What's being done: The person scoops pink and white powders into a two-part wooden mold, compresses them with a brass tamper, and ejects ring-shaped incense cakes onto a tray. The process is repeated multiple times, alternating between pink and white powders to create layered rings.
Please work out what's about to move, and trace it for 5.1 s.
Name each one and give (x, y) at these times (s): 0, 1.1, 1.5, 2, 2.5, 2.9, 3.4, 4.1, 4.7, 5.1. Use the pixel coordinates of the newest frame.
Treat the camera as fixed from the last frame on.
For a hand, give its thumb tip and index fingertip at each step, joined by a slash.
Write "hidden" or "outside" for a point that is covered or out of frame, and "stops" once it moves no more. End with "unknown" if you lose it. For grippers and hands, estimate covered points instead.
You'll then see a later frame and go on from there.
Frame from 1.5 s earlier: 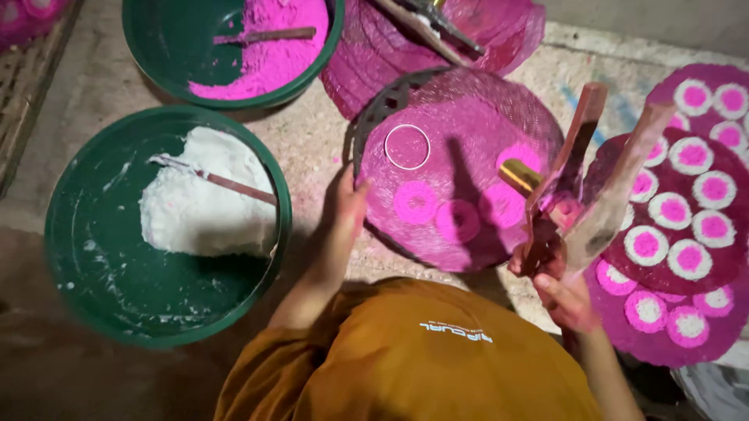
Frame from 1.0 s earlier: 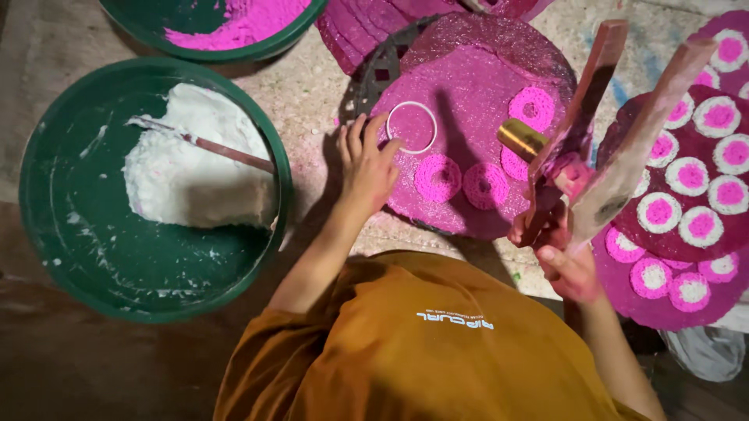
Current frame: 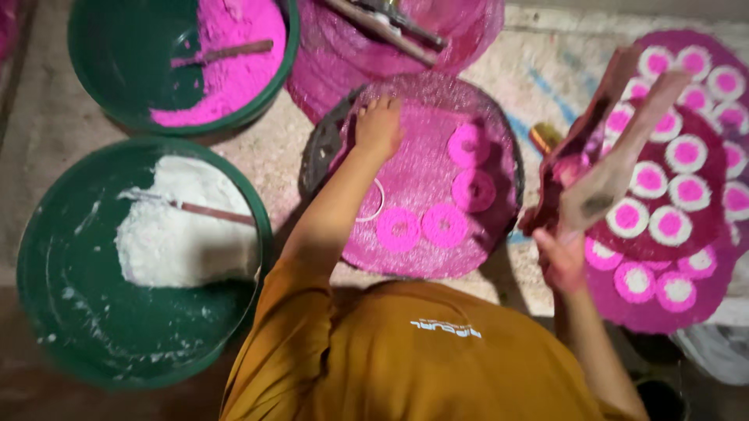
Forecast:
wooden dough press with brass nozzle: (579, 170) (559, 165) (541, 167) (472, 173) (424, 186) (511, 142) (560, 145) (422, 187) (400, 184) (383, 178)
white plastic ring: (364, 199) (364, 199) (330, 193) (358, 213) stops
round black woven tray: (412, 178) (419, 169) (417, 171) (429, 166) (423, 169) (442, 158) (445, 157) (427, 163) stops
pink mesh liner with dough rings: (427, 175) (418, 157) (416, 160) (424, 160) (421, 161) (440, 152) (446, 154) (427, 158) stops
left hand: (402, 128)/(398, 97) (336, 162)/(335, 138) (337, 177)/(323, 159) (355, 226)/(329, 205) (283, 145)/(337, 110) (369, 197)/(358, 188) (365, 209)/(372, 187) (301, 148)/(329, 134) (305, 157)/(318, 158) (282, 144)/(300, 147)
right hand: (538, 236)/(540, 208) (527, 237)/(534, 201) (516, 240)/(520, 205) (513, 232)/(478, 215) (486, 178)/(474, 217) (578, 171)/(522, 191) (628, 192)/(535, 190) (471, 172)/(472, 212) (437, 185)/(473, 224) (415, 188)/(431, 204)

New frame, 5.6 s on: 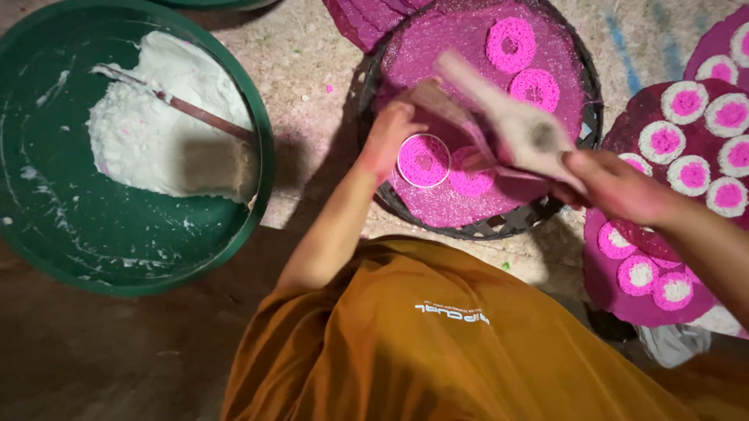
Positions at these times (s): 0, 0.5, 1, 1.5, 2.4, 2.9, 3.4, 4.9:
wooden dough press with brass nozzle: (509, 138) (629, 142) (513, 113) (427, 81) (445, 83) (528, 42) (598, 114) (646, 156)
white plastic ring: (424, 160) (435, 126) (421, 103) (421, 103) (421, 103) (427, 100) (429, 103) (440, 100)
left hand: (420, 122)/(414, 89) (436, 162)/(421, 78) (419, 54)/(446, 20) (293, 7)/(337, 27) (332, 9)/(363, 31) (416, 113)/(442, 96) (418, 136)/(431, 130) (425, 136)/(446, 51)
right hand: (573, 158)/(552, 193) (712, 181)/(606, 175) (573, 134)/(536, 178) (468, 83)/(479, 127) (483, 83)/(499, 118) (576, 76)/(536, 102) (628, 178)/(571, 170) (658, 219)/(594, 201)

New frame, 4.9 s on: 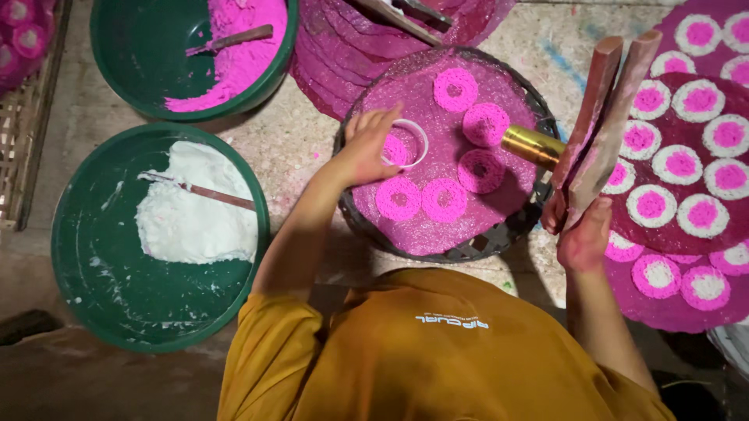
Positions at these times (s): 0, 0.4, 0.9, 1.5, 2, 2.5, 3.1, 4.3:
wooden dough press with brass nozzle: (585, 150) (588, 168) (385, 338) (225, 260) (203, 207) (154, 203) (173, 207) (142, 145)
white plastic ring: (404, 144) (446, 149) (437, 154) (437, 154) (449, 141) (358, 32) outside (447, 143)
left hand: (401, 176)/(400, 106) (454, 185)/(475, 105) (410, 319)/(399, 318) (193, 288)/(246, 270) (224, 241)/(235, 228) (191, 229)/(197, 230) (195, 236)/(200, 225) (182, 177)/(183, 170)
right hand: (612, 202)/(559, 200) (598, 232)/(564, 216) (452, 356)/(448, 281) (398, 240)/(416, 214) (453, 121)/(442, 114) (370, 42)/(376, 19) (346, 11)/outside (410, 108)/(409, 86)

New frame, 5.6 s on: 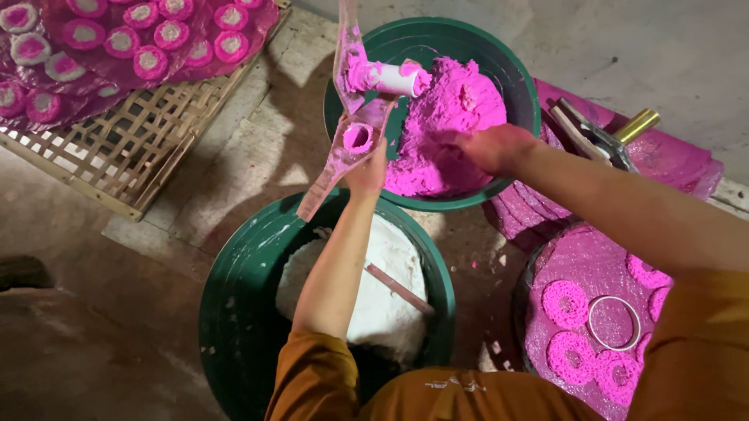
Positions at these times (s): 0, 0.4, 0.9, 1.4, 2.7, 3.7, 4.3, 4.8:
wooden dough press with brass nozzle: (357, 111) (352, 105) (405, 168) (431, 284) (459, 360) (447, 379) (369, 321) (369, 285)
wooden-handled spatula for pink dough: (451, 143) (463, 170) (580, 191) (564, 292) outside outside outside (474, 372)
left hand: (383, 133)/(361, 112) (372, 136)/(364, 136) (426, 186)/(405, 158) (452, 291)/(430, 244) (463, 365)/(449, 322) (465, 383)/(450, 339) (399, 315)/(367, 286) (380, 287)/(316, 263)
right hand: (475, 153)/(447, 139) (480, 184)/(450, 165) (660, 227)/(615, 194) (642, 317)/(563, 301) outside outside outside/(488, 410) (514, 396)/(486, 363)

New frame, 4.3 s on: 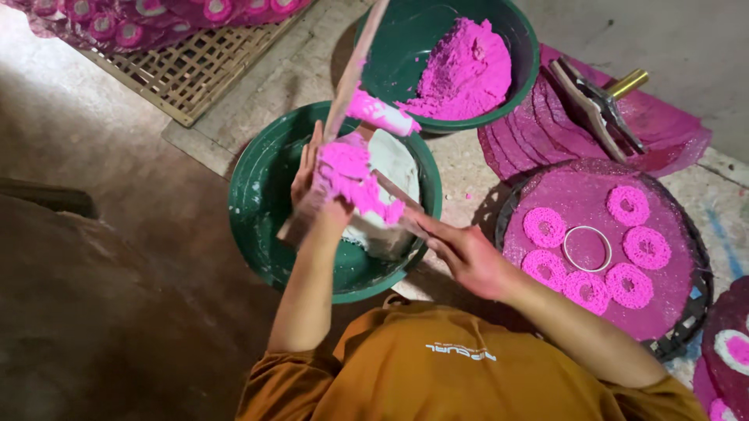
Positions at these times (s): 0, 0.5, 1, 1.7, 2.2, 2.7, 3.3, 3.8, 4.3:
wooden dough press with brass nozzle: (339, 152) (345, 126) (436, 151) (563, 318) outside (721, 289) (676, 262) (691, 251) (727, 299)
wooden-handled spatula for pink dough: (404, 220) (412, 199) hidden hidden (489, 96) stops
left hand: (363, 152)/(342, 123) (353, 133)/(305, 93) (422, 205)/(436, 183) (561, 347)/(578, 334) (685, 198)/outside (652, 197)/(681, 184) (611, 169)/(630, 172) (639, 153)/(657, 162) (664, 194)/(699, 206)
right hand: (432, 239)/(411, 204) (438, 217)/(420, 186) (505, 75)/(511, 14) (607, 348)/(629, 296) outside/(684, 356) outside/(715, 355) (723, 301)/(678, 342) (725, 295)/(691, 319) outside/(731, 366)

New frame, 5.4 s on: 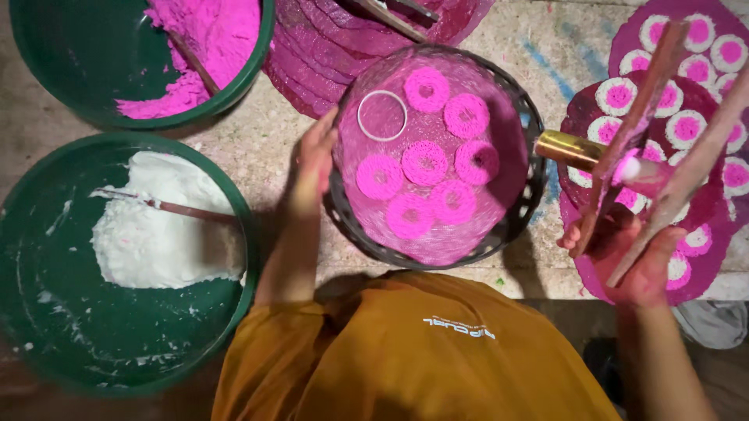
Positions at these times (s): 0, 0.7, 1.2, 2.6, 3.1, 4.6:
wooden dough press with brass nozzle: (630, 166) (546, 148) (414, 154) (404, 128) (504, 107) (557, 162)
white plastic ring: (382, 116) (378, 160) (366, 163) (366, 163) (376, 160) (382, 165)
left hand: (339, 137)/(338, 113) (382, 186)/(346, 127) (283, 85)/(327, 78) (303, 85)/(319, 91) (383, 189)/(377, 131) (382, 180)/(396, 163)
right hand: (690, 232)/(600, 226) (599, 202)/(521, 189) (460, 153)/(454, 199) (438, 137)/(455, 150) (539, 152)/(500, 157) (576, 225)/(538, 207)

